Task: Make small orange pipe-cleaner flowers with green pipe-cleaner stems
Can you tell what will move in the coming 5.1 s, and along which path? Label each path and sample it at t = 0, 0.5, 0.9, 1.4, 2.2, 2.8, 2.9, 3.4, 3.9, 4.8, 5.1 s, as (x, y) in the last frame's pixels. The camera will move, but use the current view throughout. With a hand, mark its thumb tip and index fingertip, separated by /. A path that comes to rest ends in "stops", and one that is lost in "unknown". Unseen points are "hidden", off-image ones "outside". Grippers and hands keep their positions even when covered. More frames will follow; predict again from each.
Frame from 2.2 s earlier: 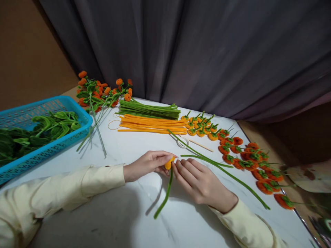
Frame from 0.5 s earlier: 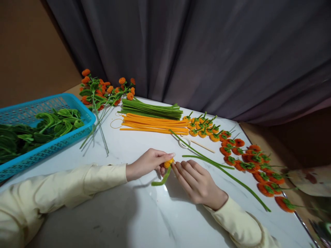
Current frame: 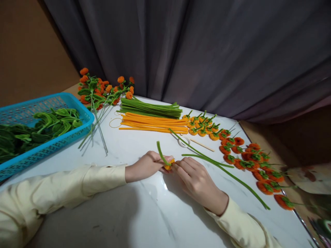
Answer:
orange pipe-cleaner flower with green stem: (169, 165) (170, 163) (172, 163) (172, 161) (171, 165) (171, 166) (171, 164) (172, 169) (174, 168) (174, 171) (173, 171)
left hand: (179, 162)/(173, 171) (175, 165)/(179, 166) (171, 163)/(178, 159) (170, 162)/(178, 157) (175, 158)/(177, 159) (172, 159)/(175, 160) (171, 158)/(175, 158) (176, 163)/(177, 165) (176, 163)/(176, 163) (179, 168)/(174, 166) (178, 170)/(173, 166)
right hand: (178, 169)/(173, 172) (181, 171)/(175, 177) (175, 168)/(173, 176) (174, 167)/(172, 175) (184, 160)/(177, 157) (189, 159)/(182, 156) (188, 160)/(185, 160) (175, 170)/(174, 170) (181, 167)/(176, 169) (180, 170)/(175, 174) (178, 170)/(174, 174)

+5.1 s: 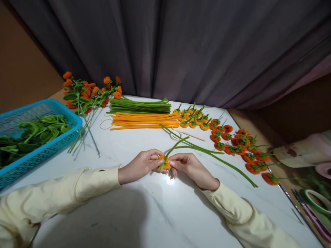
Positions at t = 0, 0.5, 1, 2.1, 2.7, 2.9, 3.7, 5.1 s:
thin wooden stick: (193, 137) (193, 137) (193, 137) (193, 137) (193, 137) (193, 137) (188, 124) (199, 158)
left hand: (168, 161)/(165, 159) (167, 159)/(165, 157) (166, 157)/(165, 157) (168, 166)/(166, 158) (166, 163)/(165, 157) (167, 163)/(168, 157) (165, 162)/(167, 156) (165, 168)/(165, 163)
right hand: (169, 161)/(166, 166) (168, 160)/(167, 163) (169, 160)/(168, 159) (176, 156)/(177, 150) (184, 159)/(188, 164) (190, 149)/(192, 157) (197, 125)/(190, 125) (175, 166)/(171, 167)

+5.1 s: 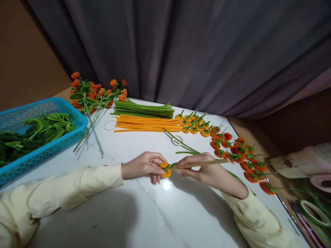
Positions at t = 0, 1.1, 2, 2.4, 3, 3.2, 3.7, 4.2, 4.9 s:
orange pipe-cleaner flower with green stem: (166, 169) (164, 170) (164, 167) (163, 167) (164, 166) (166, 165) (161, 160) (171, 185) (174, 188)
thin wooden stick: (202, 164) (197, 193) (197, 200) (196, 203) (203, 190) (205, 188) (186, 168) (181, 171) (181, 171)
left hand: (169, 172)/(168, 167) (168, 172)/(164, 168) (163, 175)/(171, 160) (165, 178)/(170, 159) (161, 173)/(172, 154) (160, 169)/(172, 155) (160, 155)/(168, 153) (163, 184)/(184, 180) (170, 192)/(186, 180)
right hand: (179, 171)/(175, 171) (176, 172)/(172, 180) (181, 176)/(169, 173) (177, 175)/(167, 171) (171, 169)/(167, 167) (173, 169)/(168, 168) (180, 179)/(184, 187) (178, 184)/(174, 187) (176, 185)/(178, 197)

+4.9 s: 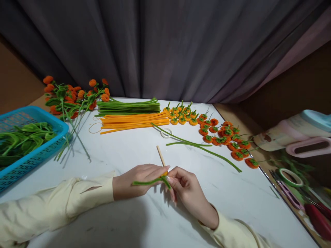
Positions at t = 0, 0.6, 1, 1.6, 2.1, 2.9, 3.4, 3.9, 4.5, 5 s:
left hand: (160, 182)/(173, 168) (155, 178)/(171, 173) (160, 174)/(169, 161) (160, 174)/(171, 164) (162, 175)/(171, 173) (167, 172)/(168, 180) (158, 178)/(171, 167) (161, 176)/(169, 174) (164, 167)/(168, 165) (163, 171)/(169, 166)
right hand: (165, 174)/(168, 185) (165, 173)/(166, 180) (167, 171)/(170, 180) (164, 175)/(167, 181) (164, 176)/(169, 182) (173, 186)/(167, 181) (167, 173)/(166, 178) (174, 181)/(167, 185) (167, 170)/(168, 173) (166, 171)/(168, 173)

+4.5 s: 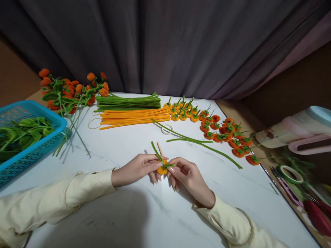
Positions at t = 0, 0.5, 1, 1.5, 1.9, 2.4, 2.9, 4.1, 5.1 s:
left hand: (164, 163)/(169, 161) (164, 168)/(170, 163) (162, 171)/(168, 171) (163, 169)/(169, 164) (164, 167)/(169, 163) (164, 169)/(169, 164) (162, 162)/(166, 157) (164, 165)/(167, 170) (163, 166)/(169, 159)
right hand: (168, 166)/(169, 169) (167, 167)/(169, 169) (166, 170)/(170, 173) (168, 169)/(170, 172) (171, 165)/(171, 168) (170, 166)/(171, 169) (166, 168)/(169, 163) (169, 170)/(172, 170) (167, 175)/(166, 169)

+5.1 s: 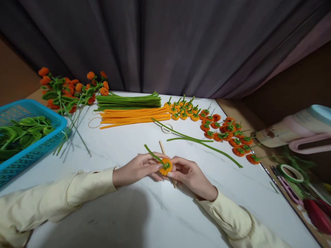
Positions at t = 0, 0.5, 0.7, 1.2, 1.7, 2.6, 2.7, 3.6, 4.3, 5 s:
left hand: (163, 165)/(170, 158) (165, 169)/(167, 162) (165, 167)/(166, 162) (164, 165)/(164, 161) (164, 169)/(167, 160) (163, 163)/(169, 156) (163, 160)/(168, 153) (164, 161)/(167, 153) (163, 158)/(166, 154) (165, 161)/(167, 160)
right hand: (167, 174)/(167, 168) (168, 170)/(169, 169) (168, 171)/(170, 166) (171, 169)/(171, 168) (171, 165)/(174, 160) (173, 162)/(172, 156) (172, 161)/(173, 156) (167, 169)/(172, 172) (170, 163)/(170, 161) (167, 170)/(170, 162)

